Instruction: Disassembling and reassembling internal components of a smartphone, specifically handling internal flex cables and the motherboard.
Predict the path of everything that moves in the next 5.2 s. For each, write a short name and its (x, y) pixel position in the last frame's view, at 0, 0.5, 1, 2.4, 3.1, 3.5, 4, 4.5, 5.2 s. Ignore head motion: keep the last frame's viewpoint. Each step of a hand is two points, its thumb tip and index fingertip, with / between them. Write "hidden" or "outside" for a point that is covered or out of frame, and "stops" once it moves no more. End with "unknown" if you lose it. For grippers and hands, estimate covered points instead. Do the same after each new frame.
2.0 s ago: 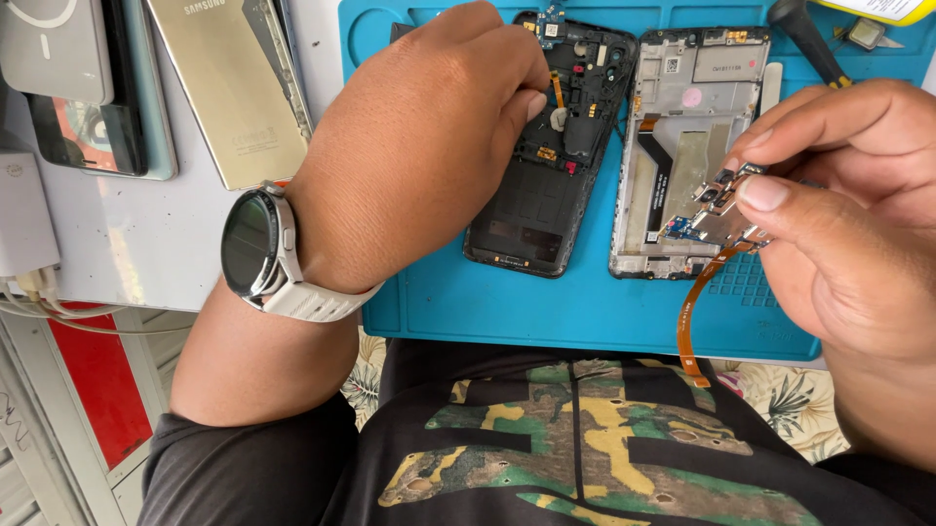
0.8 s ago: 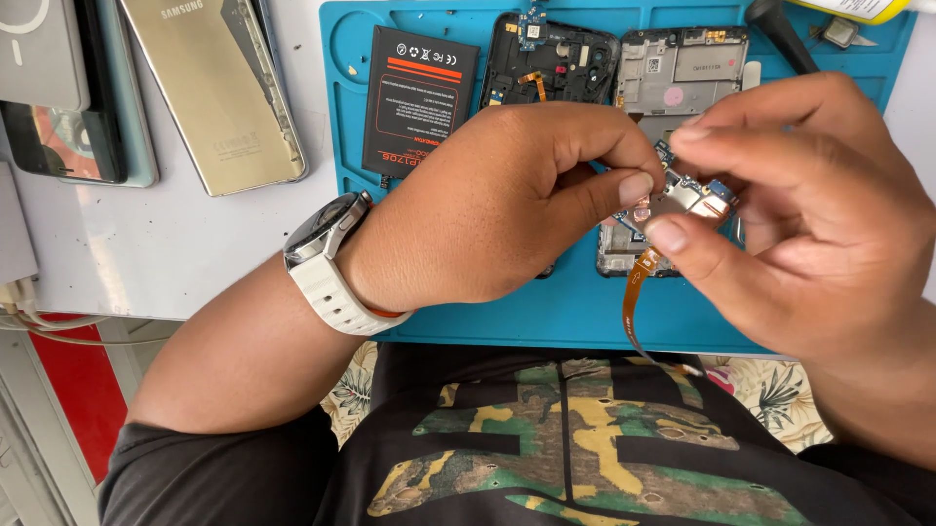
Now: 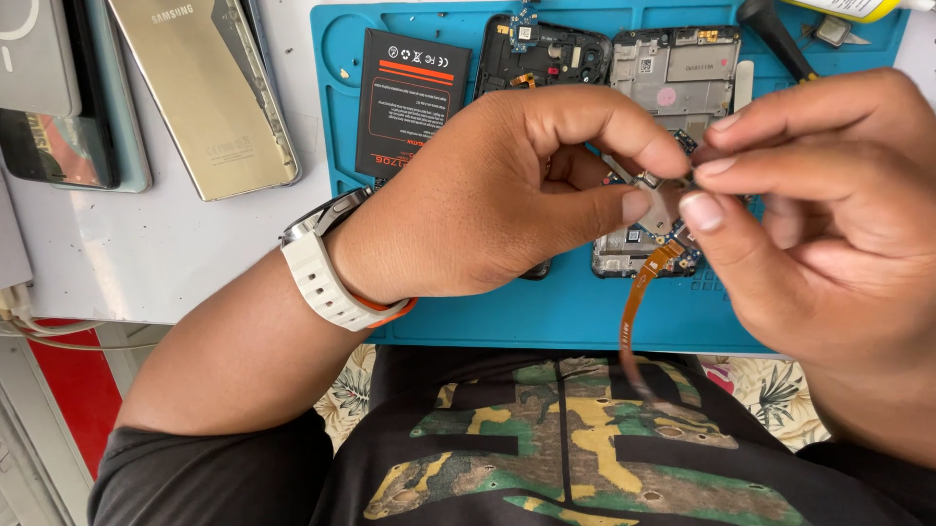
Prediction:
blue motherboard with orange flex cable: (661, 207) (655, 191) (660, 186) (690, 189) (688, 188) (680, 185) (690, 233) (694, 216) (692, 208)
small front camera module: (692, 178) (717, 161) (693, 155) hidden (733, 160) (723, 172) hidden hidden hidden
left hand: (652, 197)/(680, 182) (630, 174)/(672, 81) (648, 187)/(681, 98) (684, 242)/(708, 155) (678, 227)/(698, 146) (691, 224)/(683, 190) (675, 238)/(706, 210) (681, 222)/(720, 180) (683, 212)/(713, 184)
right hand: (694, 186)/(720, 169) (728, 168)/(755, 142) (698, 179)/(732, 151) (717, 177)/(793, 125) (724, 189)/(798, 88) (723, 211)/(808, 135) (735, 240)/(773, 212) (731, 221)/(776, 202) (728, 209)/(773, 203)

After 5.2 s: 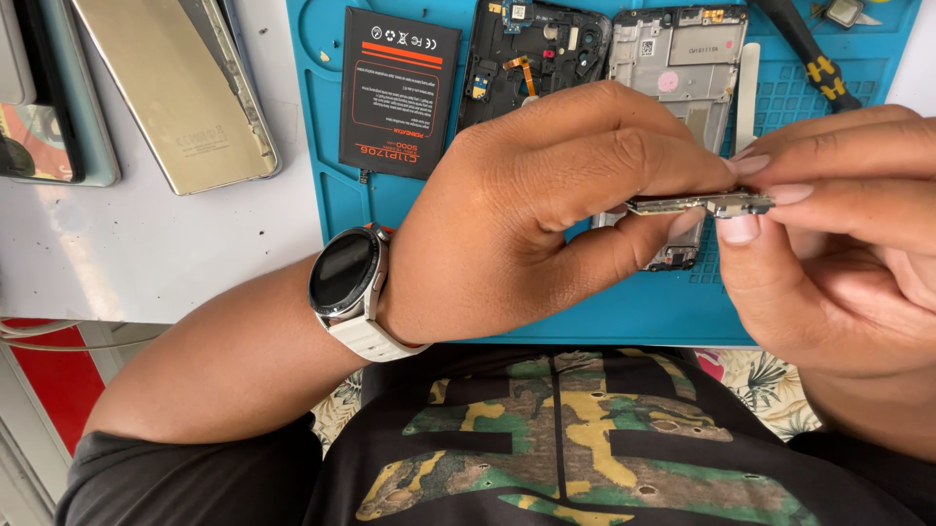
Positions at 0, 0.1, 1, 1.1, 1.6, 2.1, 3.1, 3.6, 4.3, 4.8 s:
blue motherboard with orange flex cable: (699, 205) (699, 207) (649, 165) (649, 164) (641, 160) (665, 172) (680, 163) (687, 153) (750, 98) (749, 94)
black plastic inner cover: (573, 54) (573, 54) (573, 54) (573, 54) (573, 54) (573, 54) (573, 54) (573, 54) (573, 54) (564, 111)
small front camera module: hidden hidden (702, 166) (704, 153) (685, 131) (626, 142) (591, 142) (595, 127) (690, 32) (687, 26)
left hand: (692, 212)/(727, 182) (699, 221)/(728, 186) (675, 202)/(672, 174) (677, 200)/(674, 166) (673, 202)/(663, 142) (686, 192)/(634, 186) (676, 170)/(621, 174) (666, 147)/(657, 153) (553, 137)/(525, 74) (557, 145)/(545, 93)
right hand: (736, 204)/(785, 198) (735, 203)/(818, 182) (724, 217)/(825, 128) (722, 221)/(808, 138) (667, 230)/(692, 189) (761, 144)/(752, 141) (728, 174)/(728, 162) (740, 170)/(746, 159) (822, 149)/(817, 106) (822, 147)/(823, 101)

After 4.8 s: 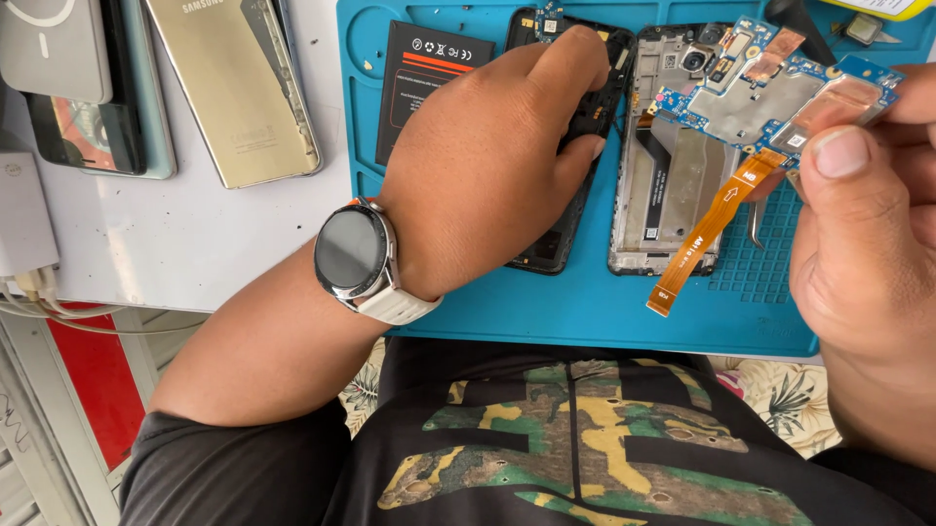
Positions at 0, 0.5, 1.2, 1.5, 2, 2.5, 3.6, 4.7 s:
blue motherboard with orange flex cable: (771, 96) (787, 92) (800, 96) (800, 94) (805, 101) (795, 99) (782, 108) (586, 200)
black plastic inner cover: (594, 105) (591, 34) (599, 120) (552, 213) (557, 216) (557, 216) (557, 216) hidden
small front camera module: (711, 34) (726, 32) (740, 36) (741, 32) (738, 38) (729, 38) (713, 49) hidden
left hand: (584, 143)/(575, 91) (564, 79)/(533, 88) (548, 157)/(490, 162) (500, 211)/(468, 210) (595, 81)/(593, 74) (591, 83)/(583, 85) (555, 108)/(592, 72) (668, 155)/(676, 81)
right hand: (843, 146)/(845, 104) (859, 146)/(844, 114) (872, 141)/(850, 118) (872, 143)/(847, 122) (874, 156)/(859, 126) (863, 153)/(863, 116) (857, 157)/(867, 111) (693, 169)/(719, 131)

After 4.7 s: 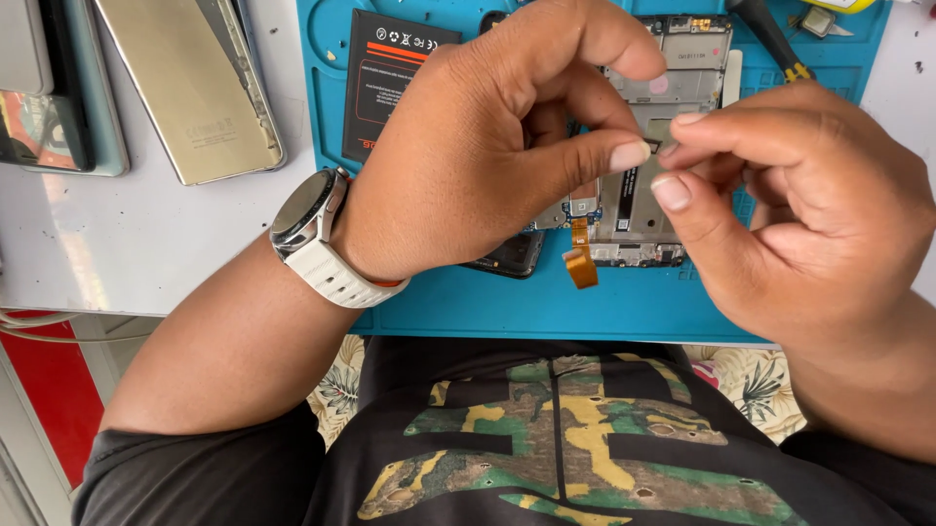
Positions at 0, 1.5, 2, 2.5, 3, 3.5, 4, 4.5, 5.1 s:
silver phone midframe: (658, 146) (658, 146) (640, 134) (633, 132) (627, 134) (629, 190) (630, 207) (636, 210) (619, 214)
tiny black phone component: (654, 146) (687, 20) (691, 18) (677, 18) (658, 57) (640, 93) (652, 114) stops
left hand: (638, 150)/(644, 75) (594, 78)/(582, 6) (592, 78)/(580, 12) (595, 80)/(586, 4) (601, 97)/(595, 61) (597, 142)/(607, 85) (596, 182)/(628, 95) (593, 178)/(591, 116) (596, 204)/(622, 121)
right hand: (663, 164)/(688, 126) (709, 12)/(711, 64) (719, 16)/(716, 46) (710, 23)/(698, 43) (698, 42)/(691, 9) (675, 97)/(658, 76) (685, 123)/(674, 99) (691, 120)/(679, 101) (654, 113)/(648, 115)

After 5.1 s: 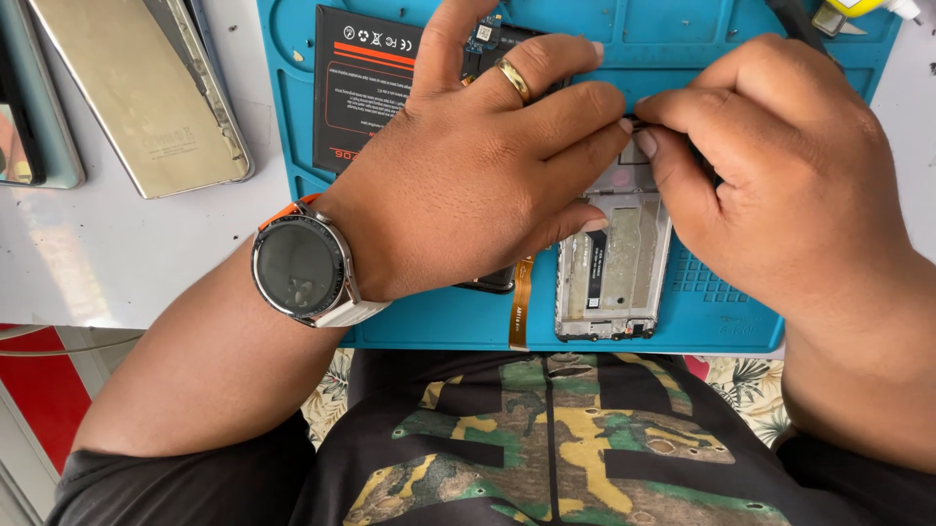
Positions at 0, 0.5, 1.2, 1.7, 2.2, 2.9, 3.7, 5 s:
tiny black phone component: (654, 117) (649, 120) (633, 122) (630, 122) hidden hidden (607, 131) (607, 131)
left hand: (591, 214)/(620, 126) (586, 208)/(611, 132) (581, 204)/(605, 133) (579, 204)/(606, 133) (580, 208)/(614, 120) (583, 206)/(617, 117) (574, 205)/(573, 135) unknown
right hand: (655, 113)/(648, 116) (690, 106)/(691, 109) (670, 113)/(656, 110) (665, 105)/(657, 113) (645, 112)/(649, 116) (650, 110)/(657, 127) (691, 95)/(650, 107) (624, 51)/(613, 74)

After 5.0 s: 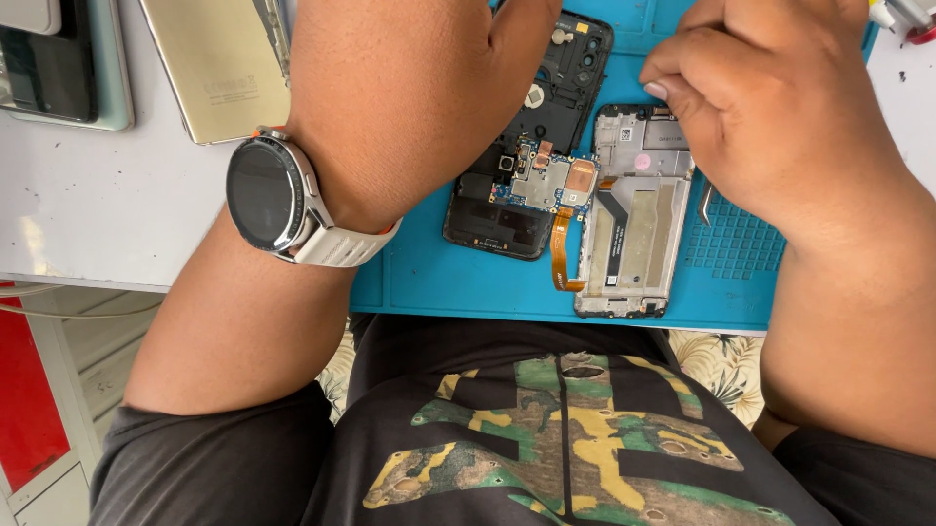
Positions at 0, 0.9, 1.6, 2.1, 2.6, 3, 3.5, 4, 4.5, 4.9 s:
blue motherboard with orange flex cable: (541, 181) (541, 181) (547, 200) (654, 151) (760, 113) (660, 154) (652, 152) (648, 158) (647, 158) (651, 150)
right hand: (671, 57)/(659, 76) (751, 16)/(751, 32) (659, 128)/(671, 105) (683, 145)/(723, 85) (845, 97)/(818, 104) (724, 126)/(696, 116) (701, 109)/(678, 101) (669, 165)/(681, 111) (680, 167)/(688, 107) (694, 166)/(713, 88)

